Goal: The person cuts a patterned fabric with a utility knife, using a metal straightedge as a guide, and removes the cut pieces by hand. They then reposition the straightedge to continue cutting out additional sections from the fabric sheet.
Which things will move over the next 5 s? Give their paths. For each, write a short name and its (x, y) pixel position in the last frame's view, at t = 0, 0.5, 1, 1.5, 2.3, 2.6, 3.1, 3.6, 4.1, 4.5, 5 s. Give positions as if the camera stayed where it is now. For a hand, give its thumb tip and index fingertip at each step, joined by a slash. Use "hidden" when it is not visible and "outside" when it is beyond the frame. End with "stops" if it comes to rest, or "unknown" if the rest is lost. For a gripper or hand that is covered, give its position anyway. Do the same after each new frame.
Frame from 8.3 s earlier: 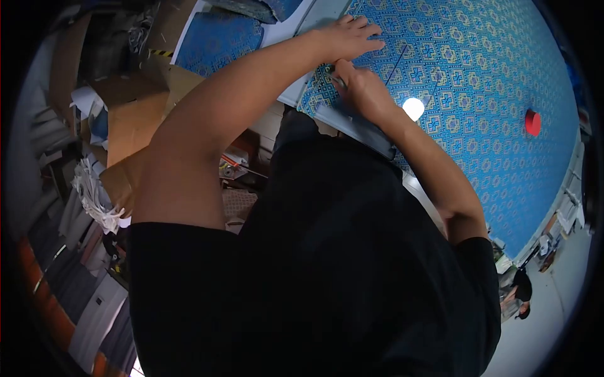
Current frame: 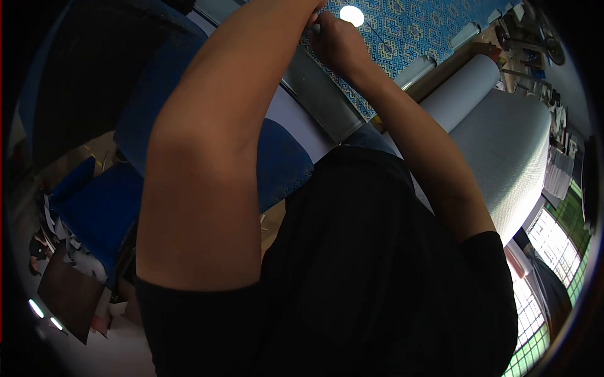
grey-handled utility knife: (315, 28) (340, 40) (375, 22) outside outside outside (407, 15) (385, 38) (366, 56) (365, 59) (364, 28)
blue patterned fabric cutout: (363, 21) (363, 21) (363, 21) (383, 33) (417, 65) (408, 67) (397, 62) (356, 31) stops
right hand: (309, 31)/(316, 22) (330, 43)/(334, 30) (371, 33)/(372, 15) outside outside outside (404, 18)/(393, 8) (379, 40)/(373, 34) (358, 56)/(358, 54) (358, 58)/(358, 56) (357, 29)/(350, 27)

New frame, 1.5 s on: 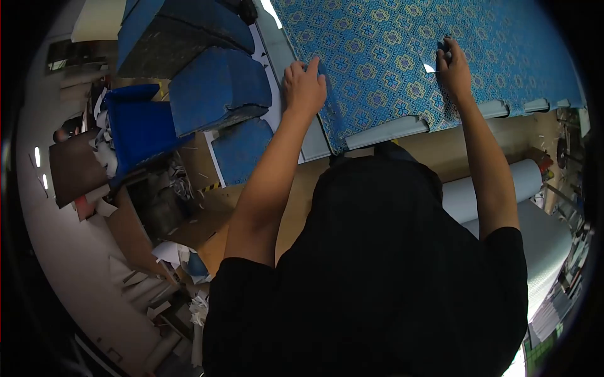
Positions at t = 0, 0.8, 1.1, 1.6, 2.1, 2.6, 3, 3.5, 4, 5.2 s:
grey-handled utility knife: (444, 51) (447, 53) (442, 55) (372, 64) (359, 83) (347, 97) (347, 99) (350, 73) (343, 71) (343, 69)
blue patterned fabric cutout: (363, 80) (380, 113) (376, 115) (356, 106) (355, 76) (358, 81) stops
left hand: (321, 80)/(315, 63) (343, 122)/(347, 120) (345, 127)/(348, 124) (345, 115)/(350, 110) (323, 81)/(315, 86) (320, 92)/(314, 99) (320, 92)/(313, 99) (321, 85)/(314, 95) (319, 88)/(312, 95) (317, 86)/(316, 90)
right hand: (439, 51)/(444, 41) (444, 52)/(447, 38) (432, 50)/(437, 41) (364, 65)/(362, 56) (349, 83)/(351, 79) (338, 95)/(342, 94) (338, 97)/(342, 96) (341, 72)/(342, 70) (330, 71)/(334, 78) (329, 70)/(333, 80)

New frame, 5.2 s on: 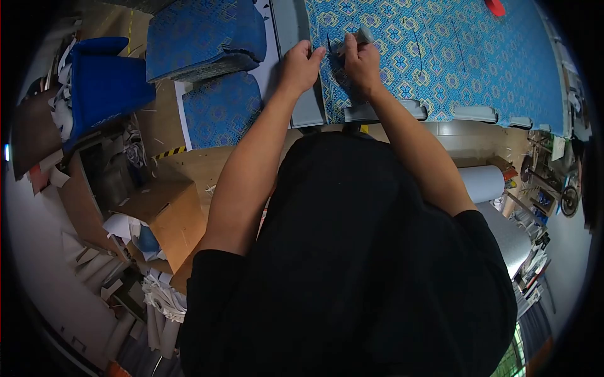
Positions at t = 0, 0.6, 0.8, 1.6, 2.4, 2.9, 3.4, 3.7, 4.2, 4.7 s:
grey-handled utility knife: (360, 38) (358, 39) (358, 39) (362, 38) (352, 37) (343, 41) (341, 45) (341, 44) (343, 45) (336, 46)
left hand: (323, 49)/(318, 54) (322, 50)/(319, 53) (323, 49)/(319, 53) (322, 49)/(315, 55) (329, 63)/(314, 71) (324, 62)/(320, 67) (325, 64)/(322, 67) (324, 64)/(321, 68) (329, 79)/(320, 73) (327, 78)/(319, 72)
right hand: (346, 35)/(344, 47) (344, 37)/(344, 49) (343, 37)/(343, 48) (347, 36)/(346, 48) (339, 40)/(343, 51) (334, 44)/(340, 53) (334, 49)/(339, 59) (333, 49)/(339, 59) (334, 49)/(340, 59) (329, 51)/(337, 61)

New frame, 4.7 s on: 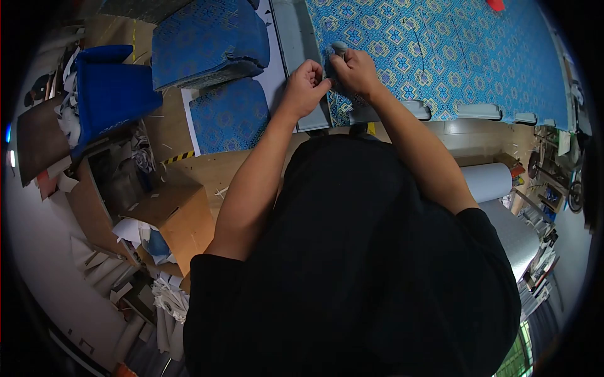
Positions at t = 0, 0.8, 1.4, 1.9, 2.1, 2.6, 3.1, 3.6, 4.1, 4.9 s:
grey-handled utility knife: (338, 50) (399, 56) (417, 66) (426, 71) (425, 69) (416, 69) (420, 74) (429, 105) (446, 117) (540, 152)
blue patterned fabric cutout: (370, 55) (370, 55) (374, 51) (328, 53) (296, 92) (221, 131) (224, 117) (230, 115) (230, 115) hidden
left hand: (330, 82)/(322, 76) (336, 86)/(336, 69) (347, 54)/(344, 60) (311, 69)/(305, 62) (279, 118)/(275, 117) (209, 163)/(208, 170) (198, 149)/(197, 149) (203, 142)/(202, 141) (401, 132)/(399, 126) (540, 155)/(534, 153)
right hand: (331, 55)/(340, 64) (392, 50)/(386, 47) (413, 59)/(412, 51) (422, 62)/(425, 52) (420, 62)/(422, 50) (409, 62)/(408, 49) (406, 70)/(410, 56) (414, 105)/(420, 88) (438, 128)/(452, 88) (537, 161)/(549, 147)

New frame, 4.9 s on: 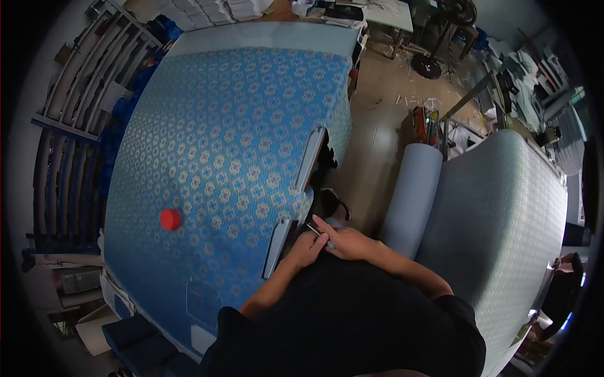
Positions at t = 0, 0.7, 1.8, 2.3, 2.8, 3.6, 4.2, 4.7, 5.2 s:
grey-handled utility knife: (320, 236) (275, 128) (270, 136) (271, 133) (270, 134) (284, 111) (294, 88) (297, 94) (298, 91)
white printed tissue pack: hidden outside (308, 3) stops
left hand: (325, 235)/(330, 231) (272, 122)/(286, 121) (268, 133)/(269, 131) (268, 130)/(274, 129) (269, 130)/(273, 130) (278, 110)/(285, 108) (297, 86)/(287, 88) (301, 92)/(286, 93) (304, 96)/(285, 85)
right hand: (328, 251)/(315, 217) (333, 66)/(324, 58) (316, 8)/(318, 9) (336, 3)/(336, 3) (338, 23)/(339, 23) (328, 9)/(328, 9) (296, 76)/(302, 79) stops

